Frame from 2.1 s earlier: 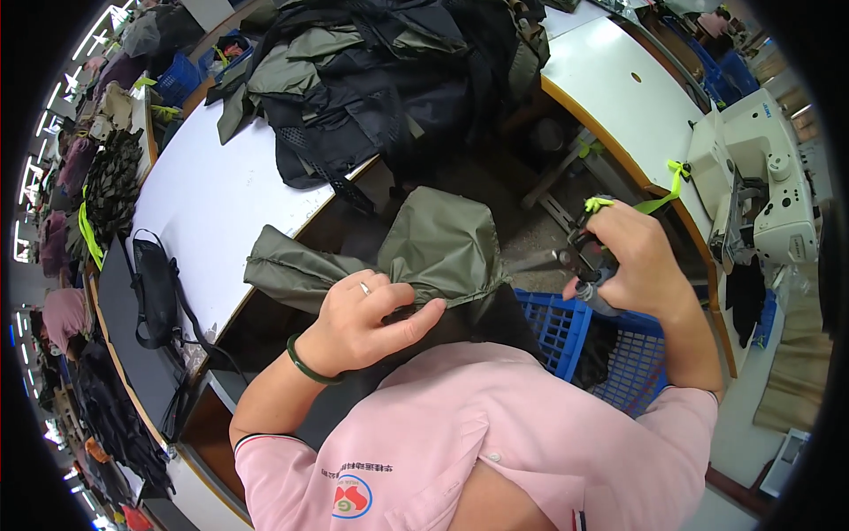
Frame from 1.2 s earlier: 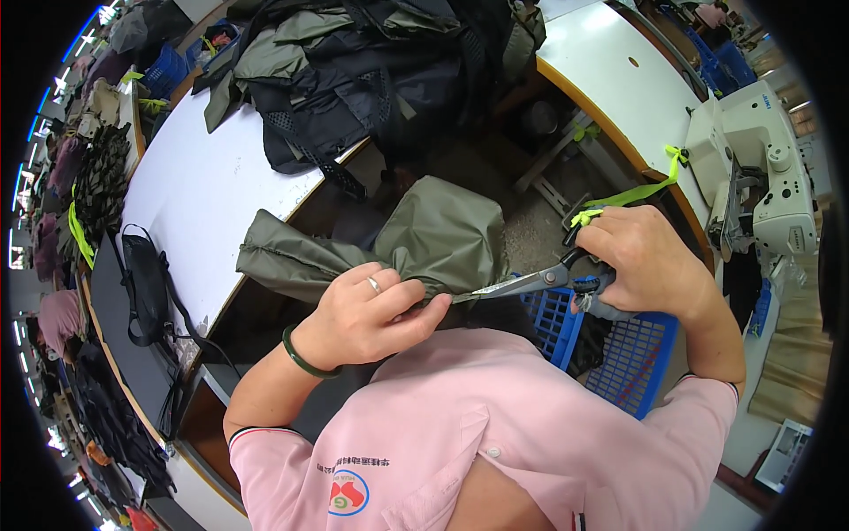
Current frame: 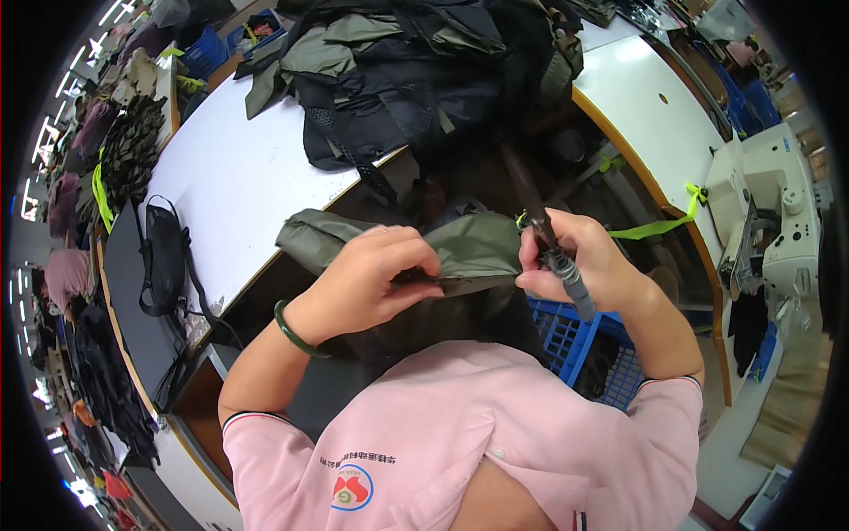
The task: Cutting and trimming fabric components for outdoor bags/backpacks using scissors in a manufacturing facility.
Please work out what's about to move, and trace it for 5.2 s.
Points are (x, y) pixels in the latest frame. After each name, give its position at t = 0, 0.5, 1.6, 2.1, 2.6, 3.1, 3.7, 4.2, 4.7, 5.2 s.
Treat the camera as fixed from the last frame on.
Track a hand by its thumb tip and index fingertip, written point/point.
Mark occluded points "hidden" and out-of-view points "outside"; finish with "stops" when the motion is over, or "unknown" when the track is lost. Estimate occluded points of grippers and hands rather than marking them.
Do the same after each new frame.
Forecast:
large scissors with neon-wrapped handle: (547, 242) (555, 233) (566, 218) (561, 231) (566, 205) (550, 244) (546, 259) stops
olive green fabric piece: (431, 252) (435, 264) (445, 263) (448, 268) (447, 269) (446, 273) stops
left hand: (435, 293)/(431, 274) (445, 277)/(454, 258) (460, 282)/(461, 257) (468, 283)/(469, 262) (466, 284)/(465, 262) (469, 291)/(471, 269) (466, 296)/(470, 275) (469, 296)/(473, 279) stops
right hand: (525, 285)/(533, 262) (562, 227)/(591, 199) (610, 199)/(617, 198) (612, 201)/(609, 201) (602, 204)/(614, 195) (600, 248)/(597, 227) (595, 265)/(598, 247) (592, 271)/(597, 254) (595, 268)/(598, 248) (596, 260)/(593, 239)

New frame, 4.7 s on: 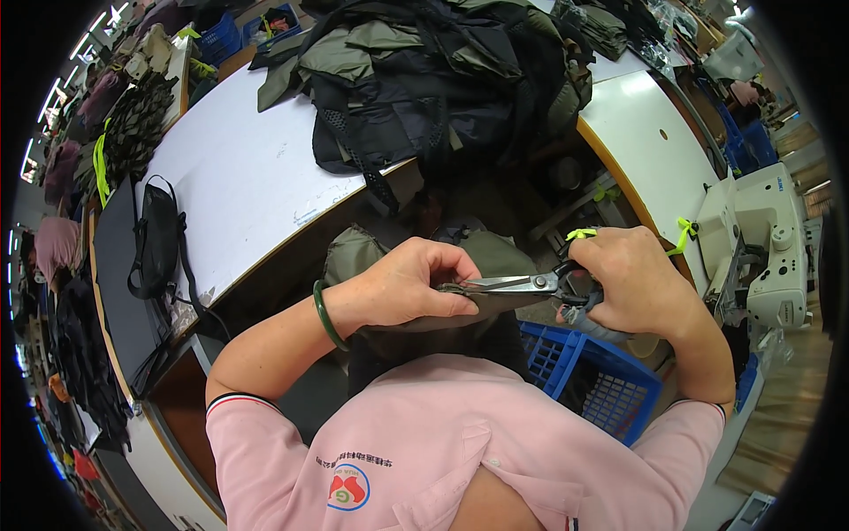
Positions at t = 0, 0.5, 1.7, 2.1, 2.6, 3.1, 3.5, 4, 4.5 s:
large scissors with neon-wrapped handle: (544, 283) (547, 279) (527, 285) (536, 305) (555, 300) (558, 301) (466, 293) (532, 239) (526, 277)
olive green fabric piece: (448, 292) (449, 292) (444, 285) (435, 269) (447, 285) (453, 285) (438, 280) (444, 279) (460, 273)
left hand: (473, 313)/(476, 298) (475, 311)/(478, 295) (454, 245)/(444, 253) (436, 311)/(433, 313) (375, 302)/(373, 296) (371, 324)/(368, 343) (405, 315)/(385, 308) (401, 302)/(381, 292) (407, 309)/(387, 302)
right hand: (590, 292)/(595, 273) (592, 285)/(591, 264) (527, 313)/(527, 283) (528, 324)/(526, 295) (551, 311)/(548, 290) (558, 310)/(553, 290) (475, 313)/(485, 274) (517, 268)/(536, 233) (556, 294)/(568, 267)

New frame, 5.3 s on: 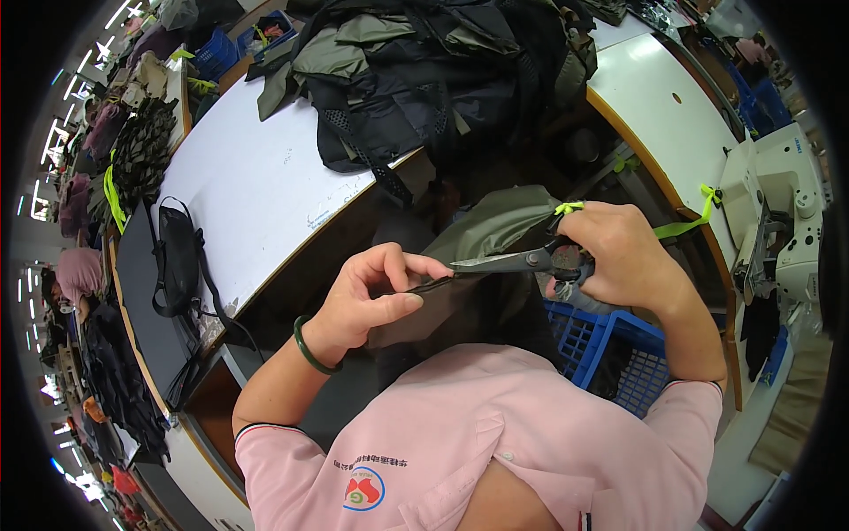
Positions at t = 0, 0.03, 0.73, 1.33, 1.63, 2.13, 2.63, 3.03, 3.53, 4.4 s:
large scissors with neon-wrapped handle: (536, 260) (535, 260) (525, 272) (484, 273) (520, 270) (530, 262) (526, 254) (530, 249) (540, 243) (554, 234)
olive green fabric piece: (471, 263) (471, 263) (474, 259) (459, 260) (451, 259) (468, 267) (475, 259) (480, 259) (482, 258) (456, 253)
left hand: (419, 304)/(398, 296) (420, 304)/(399, 296) (434, 314)/(413, 303) (442, 313)/(421, 302) (415, 314)/(415, 315) (437, 319)/(426, 296) (452, 305)/(430, 276) (457, 309)/(443, 276) (460, 308)/(438, 284) (410, 337)/(393, 337)
right hand: (569, 273)/(581, 249) (566, 273)/(579, 249) (569, 261)/(572, 249) (491, 302)/(495, 252) (511, 283)/(506, 255) (507, 288)/(514, 254) (523, 280)/(536, 240) (558, 237)/(569, 222) (553, 246)/(567, 227) (547, 240)/(550, 218)

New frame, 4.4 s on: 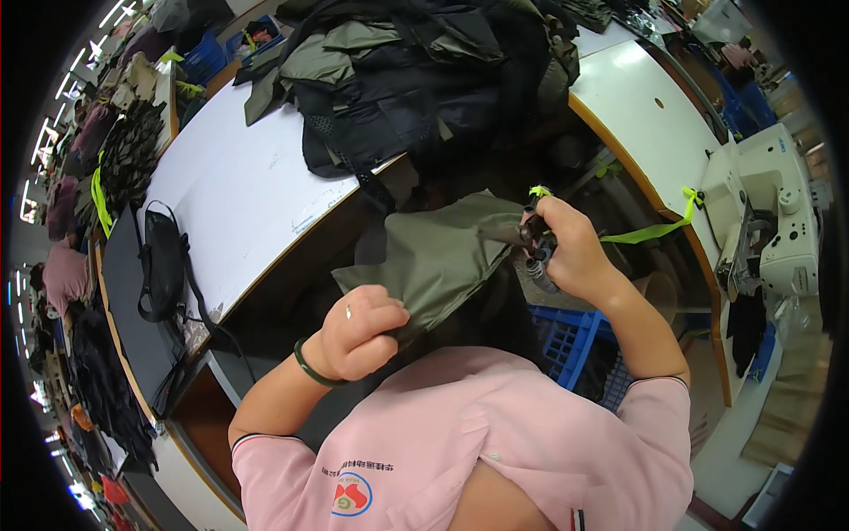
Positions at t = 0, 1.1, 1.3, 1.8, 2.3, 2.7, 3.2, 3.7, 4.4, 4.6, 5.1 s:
large scissors with neon-wrapped handle: (537, 239) (750, 477) (772, 382) (543, 16) (430, 51) (400, 73) (383, 117) (510, 130) (739, 180) (783, 238) (655, 130)
olive green fabric piece: (440, 259) (689, 396) (646, 405) hidden hidden hidden hidden hidden hidden hidden hidden
olive green fabric piece: hidden hidden hidden (518, 16) (475, 40) (434, 51) (418, 91) (414, 113) (555, 258) (600, 284) (433, 271)
pile of black and olive backpack panels: (410, 74) (410, 74) (410, 74) (397, 55) (372, 65) (325, 89) (329, 101) stops
left hand: (397, 342)/(380, 342) (374, 94)/(355, 94) (342, 83)/(315, 88) (313, 78)/(313, 87) (271, 131)/(276, 130) (236, 182)/(237, 180) (346, 144)/(323, 125) (434, 189)/(451, 162) (534, 177)/(543, 87) (525, 216)/(551, 184) (316, 281)/(270, 246)
right hand: (531, 245)/(534, 224) (753, 460)/(760, 452) (769, 371)/(775, 354) (523, 15)/(550, 20) (412, 51)/(437, 47) (390, 77)/(406, 64) (385, 131)/(391, 111) (462, 155)/(483, 139) (667, 254)/(675, 218) (712, 299)/(721, 261) (576, 167)/(588, 152)

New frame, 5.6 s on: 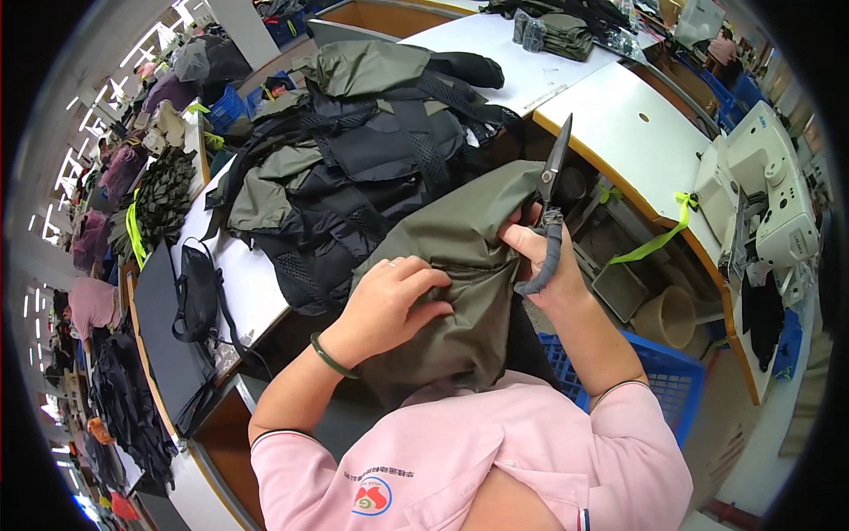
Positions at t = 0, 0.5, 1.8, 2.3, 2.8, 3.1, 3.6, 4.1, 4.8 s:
large scissors with neon-wrapped handle: (548, 190) (563, 187) (577, 259) (552, 288) (539, 295) (540, 297) (536, 302) (539, 305) (550, 270)
olive green fabric piece: (448, 285) (450, 277) (462, 339) (465, 342) (460, 344) (459, 346) (459, 348) (458, 351) (465, 342)
left hand: (442, 300)/(444, 284) (428, 270)/(423, 260) (457, 323)/(444, 309) (472, 329)/(459, 317) (478, 331)/(462, 319) (479, 331)/(462, 321) (480, 335)/(465, 325) (480, 339)/(465, 327) (482, 330)/(464, 320)
right hand: (507, 230)/(496, 209) (518, 226)/(515, 210) (548, 284)/(564, 258) (571, 321)/(580, 270) (560, 327)/(574, 278) (559, 329)/(574, 281) (556, 332)/(572, 282) (556, 334)/(578, 291) (542, 316)/(545, 299)

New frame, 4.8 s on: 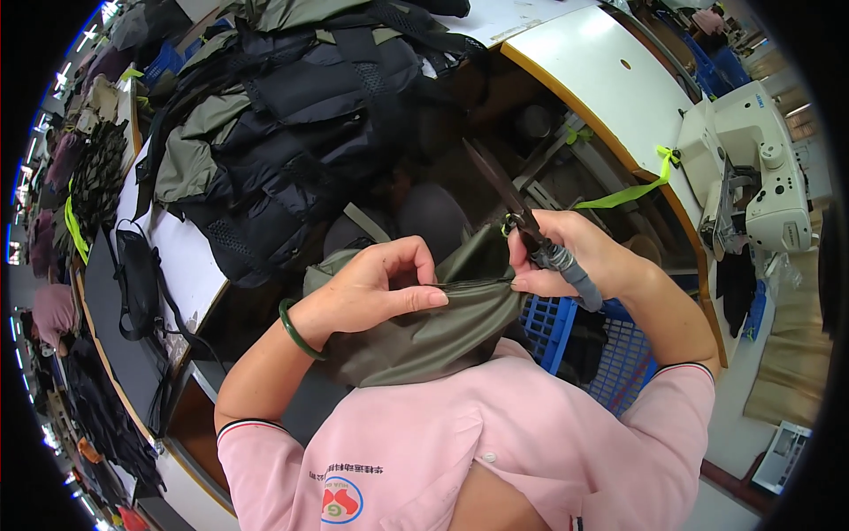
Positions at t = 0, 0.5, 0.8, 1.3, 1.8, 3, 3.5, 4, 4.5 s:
large scissors with neon-wrapped handle: (531, 232) (540, 242) (538, 259) (551, 248) (543, 251) (530, 249) (530, 244) (530, 249) (520, 256)
olive green fabric piece: (427, 323) (424, 300) (425, 325) stops
left hand: (447, 307)/(423, 293) (422, 308)/(431, 305) (428, 297)/(442, 281) (420, 301)/(453, 274) (421, 303)/(458, 273) (418, 303)/(456, 271) (416, 302)/(454, 266) (416, 304)/(453, 271) (444, 303)/(453, 282)
right hand: (520, 290)/(523, 267) (528, 298)/(528, 272) (556, 255)/(569, 235) (586, 231)/(597, 222) (578, 239)/(586, 225) (567, 223)/(574, 220) (566, 223)/(575, 219) (560, 227)/(575, 221) (505, 293)/(514, 263)

